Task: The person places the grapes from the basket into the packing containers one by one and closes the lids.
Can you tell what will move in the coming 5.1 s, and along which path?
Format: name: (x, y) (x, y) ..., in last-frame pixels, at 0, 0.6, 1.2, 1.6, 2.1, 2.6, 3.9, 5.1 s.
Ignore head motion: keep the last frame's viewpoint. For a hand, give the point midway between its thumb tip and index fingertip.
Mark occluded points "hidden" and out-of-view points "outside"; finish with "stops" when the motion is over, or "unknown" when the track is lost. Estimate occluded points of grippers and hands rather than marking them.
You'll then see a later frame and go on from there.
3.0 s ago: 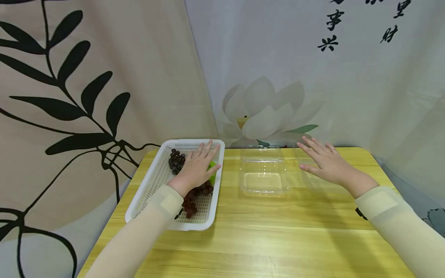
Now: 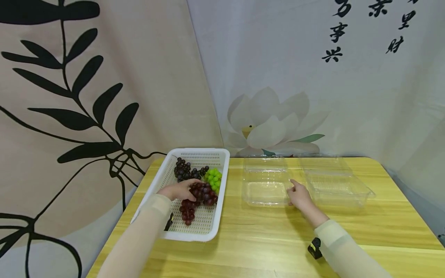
bunch of red grapes: (197, 198) (196, 198) (192, 189) (191, 184) (198, 170) (212, 165) (251, 163) (266, 173)
left hand: (195, 191) (194, 189) (188, 179) (186, 172) (190, 158) (204, 153) (241, 152) (256, 163)

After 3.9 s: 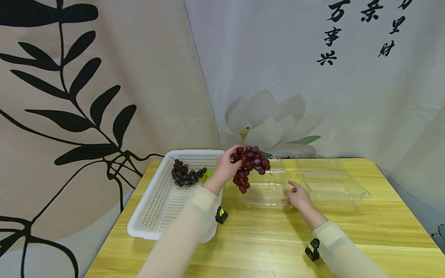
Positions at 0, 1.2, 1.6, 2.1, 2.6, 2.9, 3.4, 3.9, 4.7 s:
bunch of red grapes: (249, 164) (263, 174) (265, 178) (268, 182) (269, 186) (270, 188) (267, 187) stops
left hand: (239, 153) (253, 164) (256, 166) (258, 171) (260, 174) (260, 177) (251, 176) (236, 184) (236, 187)
right hand: (282, 186) (282, 186) (282, 186) (282, 186) (282, 187) (283, 188) (283, 187) (283, 186) (280, 175)

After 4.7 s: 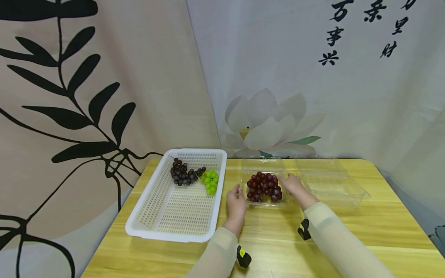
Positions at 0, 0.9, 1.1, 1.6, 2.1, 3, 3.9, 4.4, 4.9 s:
right hand: (280, 175) (276, 166) (279, 163) (283, 152) (285, 149) (286, 175) (283, 200) (281, 203) (284, 194)

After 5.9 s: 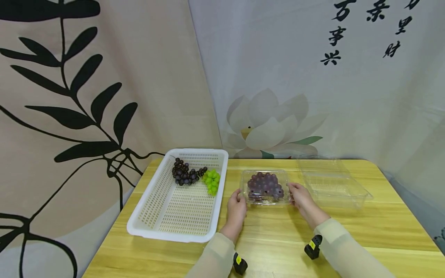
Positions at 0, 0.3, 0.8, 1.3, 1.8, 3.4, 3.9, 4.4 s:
bunch of red grapes: (265, 187) (265, 187) (265, 187) (264, 181) (264, 177) stops
clear plastic clamshell container: (265, 188) (265, 187) (265, 187) (264, 182) (264, 178) stops
left hand: (237, 192) (237, 192) (237, 193) (237, 187) (237, 182) (234, 165) (202, 153) (192, 157)
right hand: (284, 184) (285, 185) (285, 201) (284, 195) (283, 189) (344, 171) unknown

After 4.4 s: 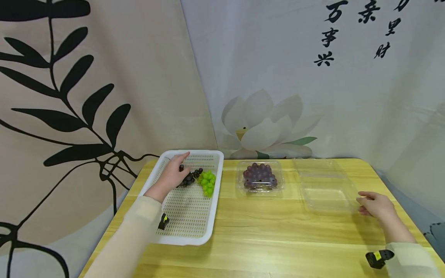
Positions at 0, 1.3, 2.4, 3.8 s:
left hand: (187, 159) (177, 177) (185, 185) (181, 181)

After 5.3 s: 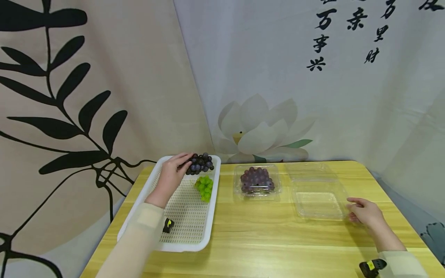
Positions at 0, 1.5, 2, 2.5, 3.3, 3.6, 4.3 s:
bunch of black grapes: (197, 164) (263, 162) (278, 166) (293, 172) (313, 188) (316, 193) (324, 208)
left hand: (188, 158) (254, 155) (268, 159) (283, 165) (304, 180) (308, 186) (315, 204)

